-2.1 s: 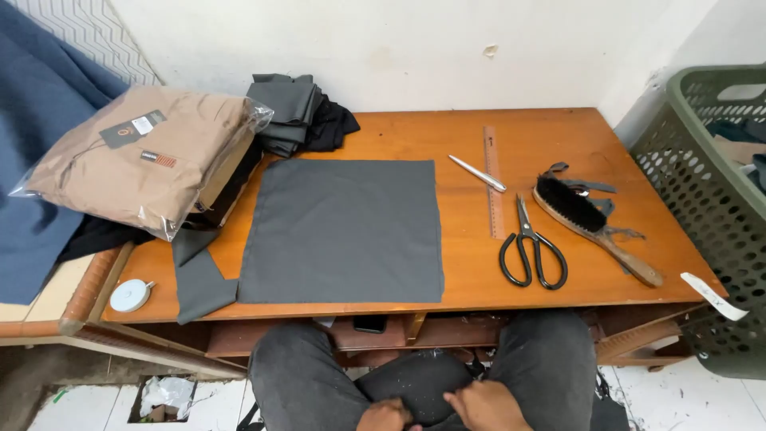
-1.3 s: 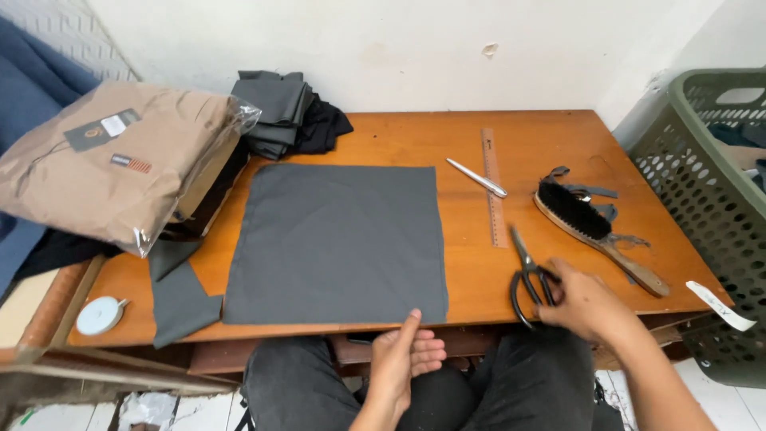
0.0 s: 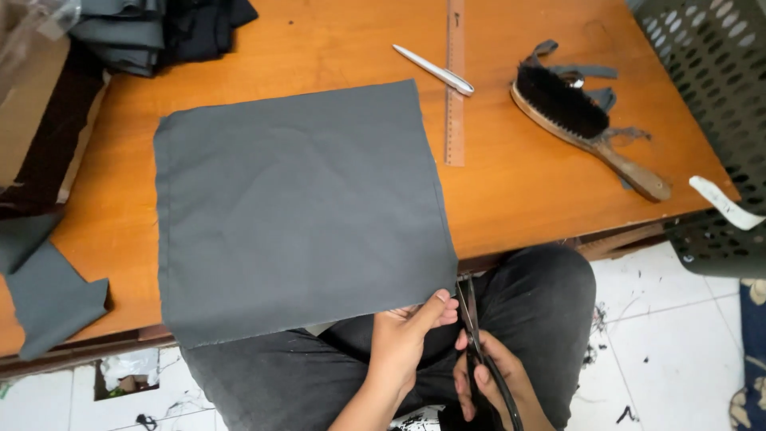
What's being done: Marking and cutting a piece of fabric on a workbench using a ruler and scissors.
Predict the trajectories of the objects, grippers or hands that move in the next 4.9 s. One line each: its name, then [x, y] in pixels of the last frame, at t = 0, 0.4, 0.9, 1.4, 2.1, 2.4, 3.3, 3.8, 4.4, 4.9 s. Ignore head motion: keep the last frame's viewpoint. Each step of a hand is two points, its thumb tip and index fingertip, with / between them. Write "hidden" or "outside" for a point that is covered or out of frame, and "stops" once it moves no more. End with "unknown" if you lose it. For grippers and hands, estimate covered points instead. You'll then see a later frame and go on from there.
left hand: [444, 293]/[449, 297] [445, 292]/[450, 296] [453, 293]/[457, 299] [452, 299]/[456, 303] [454, 300]/[458, 305] [455, 300]/[459, 305] [459, 303]/[465, 316] [459, 304]/[465, 313] [464, 303]/[469, 323] [464, 305]/[470, 325]

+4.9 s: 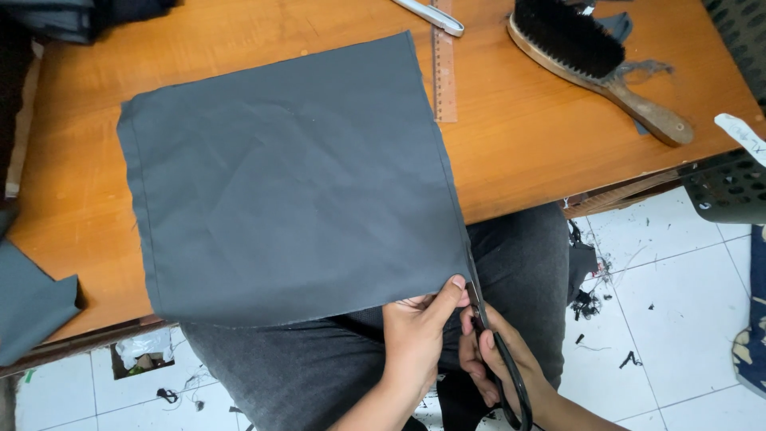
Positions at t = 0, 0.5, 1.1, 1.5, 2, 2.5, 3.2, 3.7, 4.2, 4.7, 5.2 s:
left hand: [459, 277]/[466, 298] [461, 280]/[464, 286] [460, 282]/[465, 291] [460, 282]/[466, 288] [465, 283]/[469, 293] [465, 284]/[471, 302] [471, 286]/[475, 314] [471, 285]/[474, 317] [469, 287]/[475, 304] [471, 289]/[474, 307] [473, 290]/[476, 312]
right hand: [480, 328]/[459, 335] [478, 328]/[470, 343] [473, 329]/[468, 342] [481, 327]/[471, 342] [478, 325]/[472, 342] [479, 327]/[475, 343] [483, 322]/[475, 339] [478, 323]/[469, 336] [483, 320]/[468, 334] [485, 318]/[455, 320] [481, 317]/[470, 334]

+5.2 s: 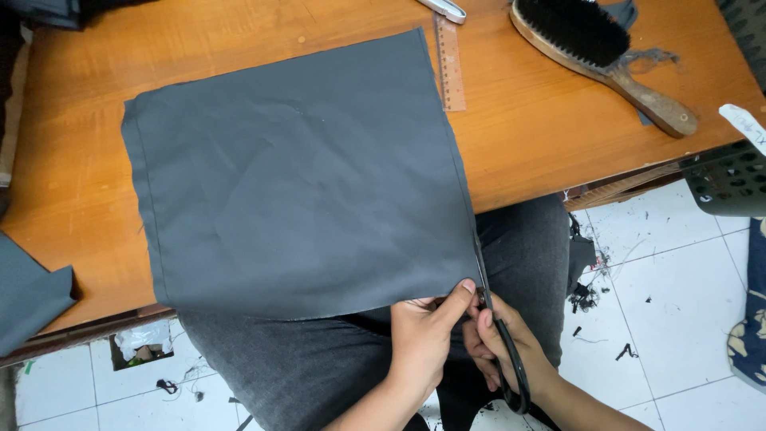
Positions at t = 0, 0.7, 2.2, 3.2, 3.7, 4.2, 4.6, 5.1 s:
square gray fabric piece: [300, 177] [301, 180] [302, 182] [303, 184] [308, 189] stops
left hand: [471, 282]/[474, 304] [470, 285]/[474, 314] [471, 292]/[475, 311] [469, 294]/[471, 298] [474, 300]/[473, 327] [475, 302]/[474, 325] [474, 302]/[472, 321] [473, 302]/[470, 317]

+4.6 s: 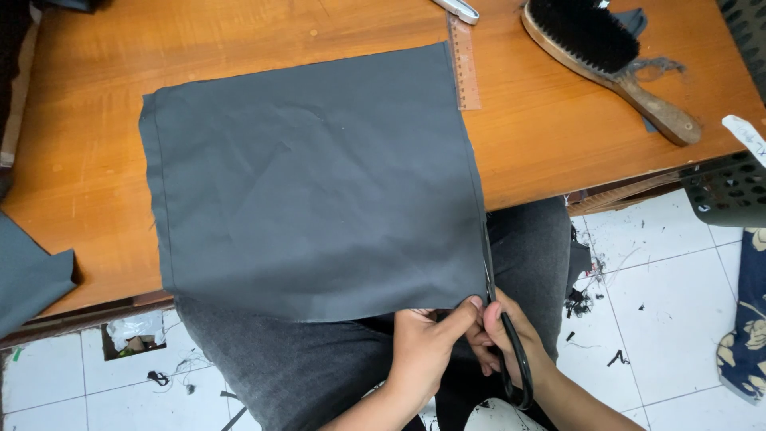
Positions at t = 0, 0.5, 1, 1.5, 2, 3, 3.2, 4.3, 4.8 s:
square gray fabric piece: [317, 182] [317, 183] [316, 183] [316, 185] [317, 185] [316, 187] [316, 187] [317, 195] [319, 198]
left hand: [478, 300]/[475, 319] [477, 300]/[474, 315] [475, 300]/[472, 312] [476, 304]/[472, 313] [478, 305]/[476, 312] [475, 306]/[470, 314] [475, 306]/[468, 315] [479, 315]/[476, 325] [480, 318]/[484, 334]
right hand: [489, 304]/[477, 325] [487, 300]/[464, 316] [484, 298]/[470, 320] [493, 300]/[457, 306] [493, 299]/[460, 311] [486, 296]/[463, 313] [484, 297]/[469, 319] [490, 298]/[465, 316] [496, 300]/[453, 282]

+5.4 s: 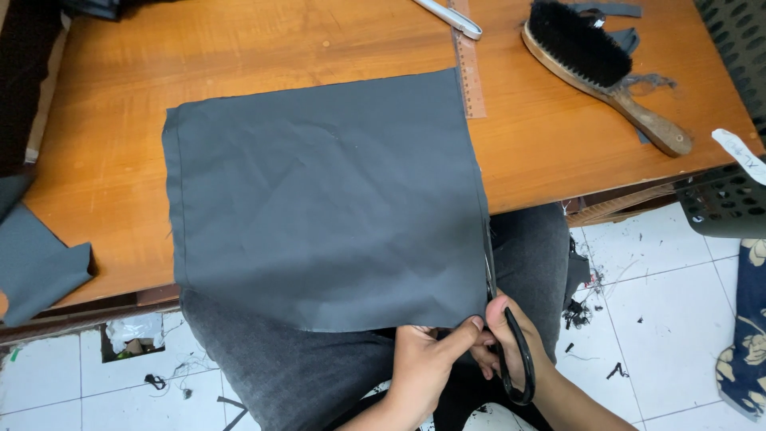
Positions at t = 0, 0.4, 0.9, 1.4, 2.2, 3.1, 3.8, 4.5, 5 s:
square gray fabric piece: [329, 201] [329, 203] [329, 205] [328, 206] [328, 211] [328, 213] [328, 215] [328, 219] [329, 222]
left hand: [483, 320]/[493, 340] [480, 320]/[485, 331] [483, 323]/[498, 338] [481, 326]/[493, 340] [482, 329]/[488, 340] [478, 332]/[485, 347] [480, 337]/[490, 347] stops
right hand: [497, 301]/[461, 294] [495, 301]/[457, 292] [497, 300]/[456, 290] [491, 299]/[465, 303] [498, 300]/[465, 297] [482, 294]/[488, 323] [493, 300]/[459, 293] [486, 295]/[477, 322] [496, 300]/[462, 298]

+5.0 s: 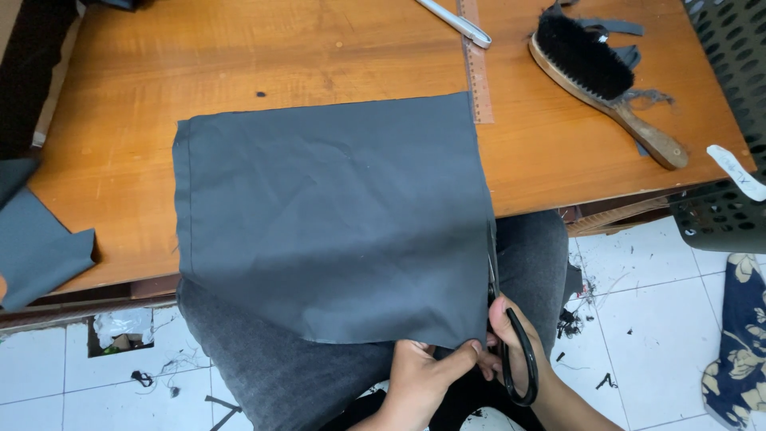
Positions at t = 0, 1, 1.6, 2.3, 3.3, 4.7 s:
square gray fabric piece: [336, 218] [336, 219] [336, 223] [337, 225] [338, 228] [336, 234]
left hand: [480, 341]/[488, 346] [480, 342]/[482, 338] [479, 347]/[482, 338] [477, 349]/[475, 340] [473, 354]/[469, 361] [468, 358]/[457, 370]
right hand: [497, 301]/[464, 300] [495, 297]/[486, 322] [490, 297]/[491, 324] [491, 294]/[488, 321] [495, 293]/[488, 323] [491, 293]/[489, 328]

